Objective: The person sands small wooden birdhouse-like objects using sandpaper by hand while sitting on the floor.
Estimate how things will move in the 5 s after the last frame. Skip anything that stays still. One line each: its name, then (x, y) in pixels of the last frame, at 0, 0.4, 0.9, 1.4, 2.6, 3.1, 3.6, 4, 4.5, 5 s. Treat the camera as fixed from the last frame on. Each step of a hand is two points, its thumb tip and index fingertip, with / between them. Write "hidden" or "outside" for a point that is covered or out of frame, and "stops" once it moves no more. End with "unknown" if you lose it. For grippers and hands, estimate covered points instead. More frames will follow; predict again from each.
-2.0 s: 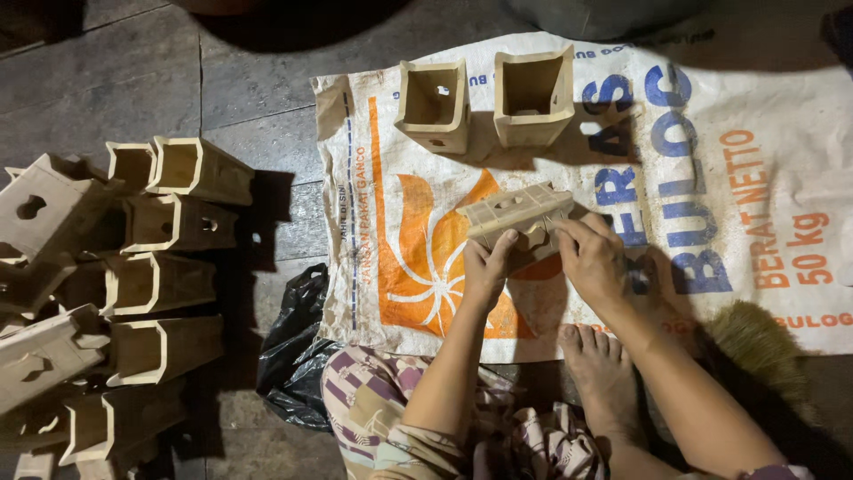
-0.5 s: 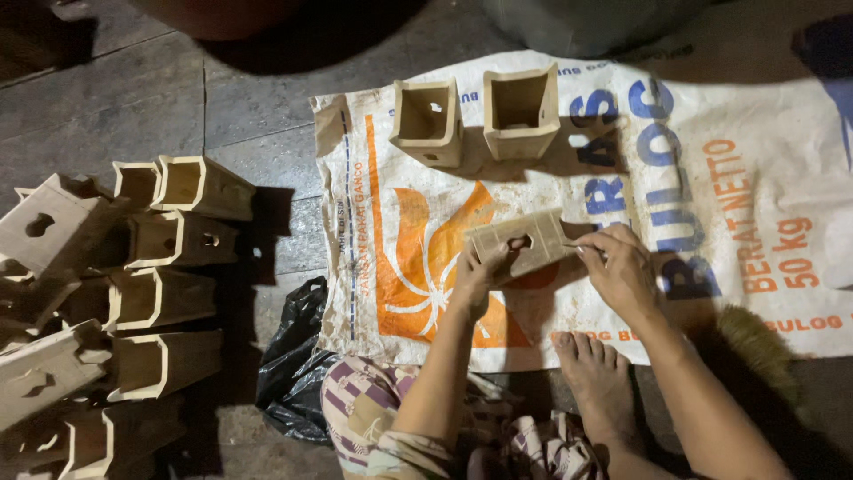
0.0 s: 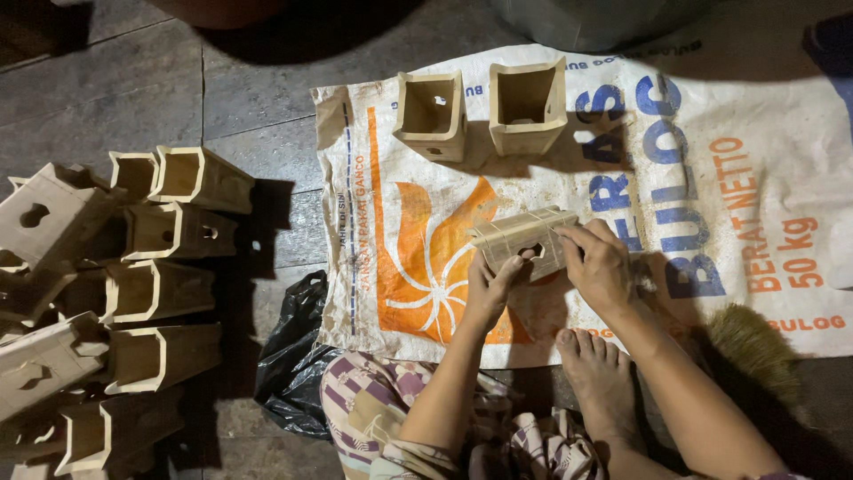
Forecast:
small thin scraping tool: (558, 229) (561, 229) (565, 228) (568, 227) (523, 255) hidden hidden hidden (502, 261) hidden
left hand: (533, 256)/(519, 245) (532, 255)/(519, 245) (518, 247)/(506, 241) (529, 259)/(516, 248) (470, 245)/(510, 243) (464, 247)/(519, 241) (465, 241)/(511, 237) (463, 240)/(505, 238) (470, 249)/(512, 246) (469, 246)/(512, 242)
right hand: (565, 239)/(558, 232) (566, 246)/(557, 242) (582, 305)/(582, 307) (577, 237)/(570, 230) (532, 259)/(527, 255) (523, 262)/(519, 260) (527, 277)/(528, 284) (546, 327)/(551, 335) (507, 268)/(496, 259) (505, 270)/(500, 270)

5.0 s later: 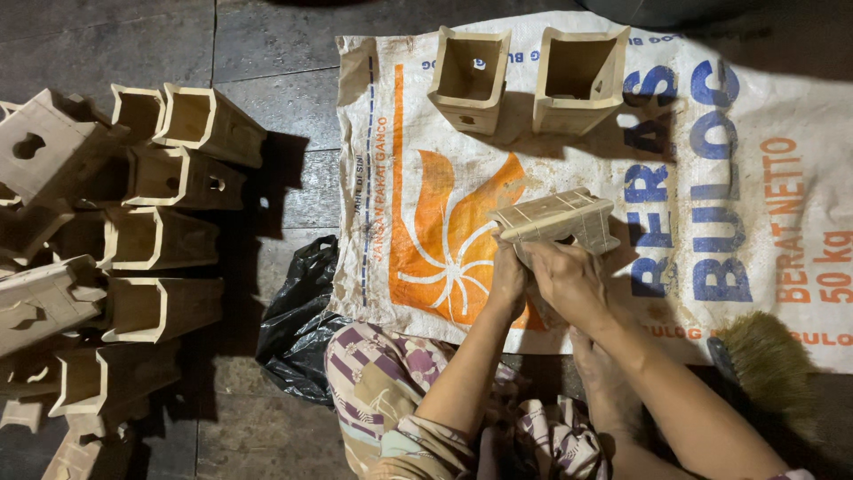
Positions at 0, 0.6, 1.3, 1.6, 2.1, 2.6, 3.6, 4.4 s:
tan hollow birdhouse-like box with keyhole cutouts: (553, 228) (553, 231) (560, 245) stops
small thin scraping tool: hidden hidden (603, 246) (594, 233) hidden hidden hidden (541, 255)
left hand: (492, 225)/(535, 226) (473, 205)/(519, 211) (560, 263)/(543, 238) (566, 263)/(549, 238) (567, 261)/(549, 241) (561, 260)/(545, 242) (496, 243)/(541, 249) (490, 253)/(534, 279)
right hand: (531, 256)/(526, 255) (592, 320)/(587, 315) (612, 255)/(605, 247) (596, 242)/(591, 236) (598, 244)/(590, 241) (607, 282)/(596, 280) (554, 252)/(545, 248) (548, 266)/(541, 264)

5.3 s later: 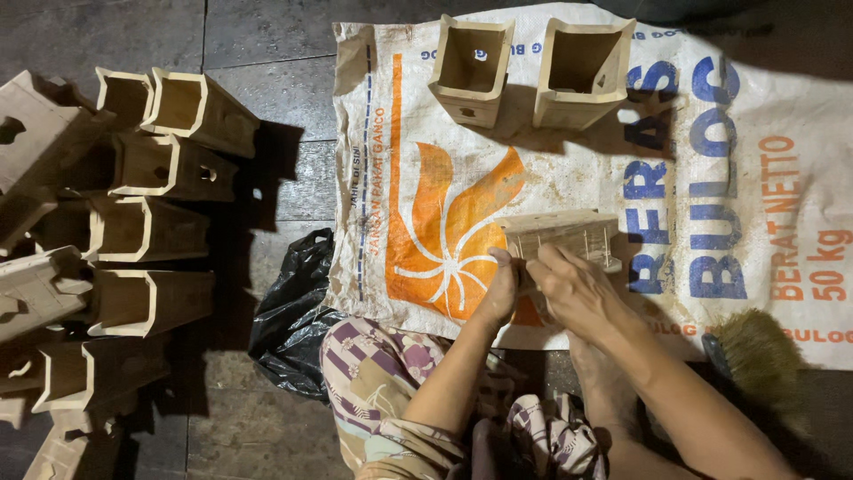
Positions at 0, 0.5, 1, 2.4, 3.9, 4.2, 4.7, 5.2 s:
left hand: (492, 250)/(538, 274) (575, 270)/(555, 247) (564, 273)/(546, 255) (567, 269)/(549, 248) (552, 262)/(541, 235) (555, 263)/(545, 237) (557, 257)/(547, 238) (557, 255)/(547, 232)
right hand: (548, 281)/(542, 288) (612, 268)/(609, 266) (618, 242)/(615, 240) (600, 262)/(596, 264) (628, 256)/(623, 252) (631, 254)/(626, 254) (616, 291)/(622, 291) (620, 262)/(616, 250)

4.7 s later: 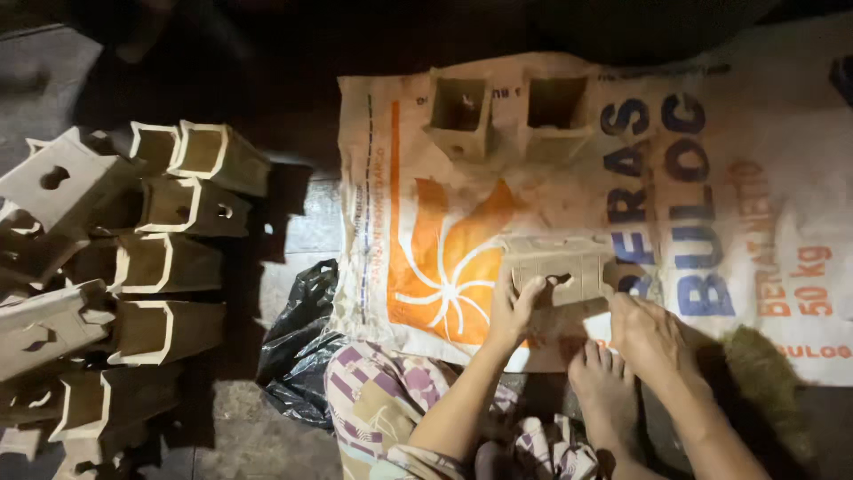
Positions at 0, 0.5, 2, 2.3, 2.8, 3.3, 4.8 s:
small thin scraping tool: hidden hidden hidden hidden (561, 267) hidden (627, 262)
left hand: (544, 278)/(535, 261) (545, 277)/(536, 256) (546, 270)/(542, 253) (520, 275)/(538, 275) (529, 263)/(552, 259) (528, 260)/(549, 276) (548, 288)/(544, 261)
right hand: (607, 312)/(613, 312) (606, 282)/(602, 271) (652, 303)/(634, 306) (628, 287)/(618, 281) (570, 289)/(564, 272) (562, 287)/(553, 274) (638, 270)/(632, 266)

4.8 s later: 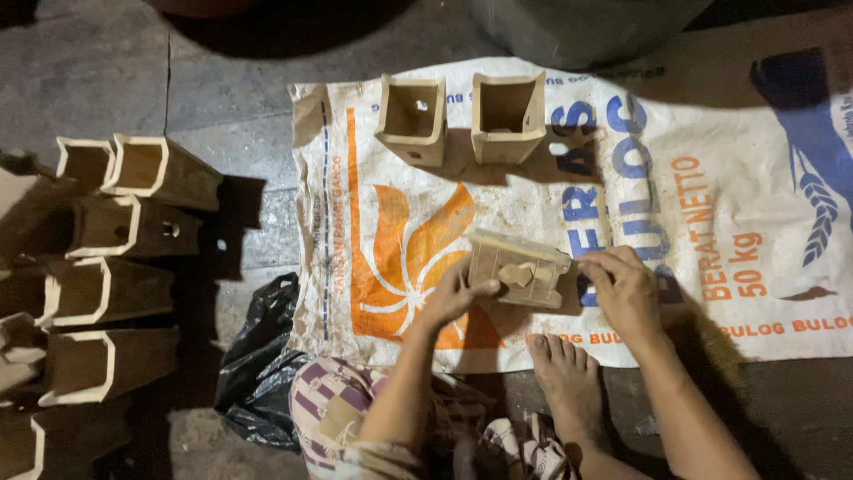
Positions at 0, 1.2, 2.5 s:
small thin scraping tool: (576, 261) (544, 249) (565, 272)
left hand: (503, 291)/(498, 265) (508, 281)/(506, 249) (520, 271)/(504, 258)
right hand: (586, 268)/(580, 265) (563, 250)/(552, 247) (571, 273)/(562, 272)

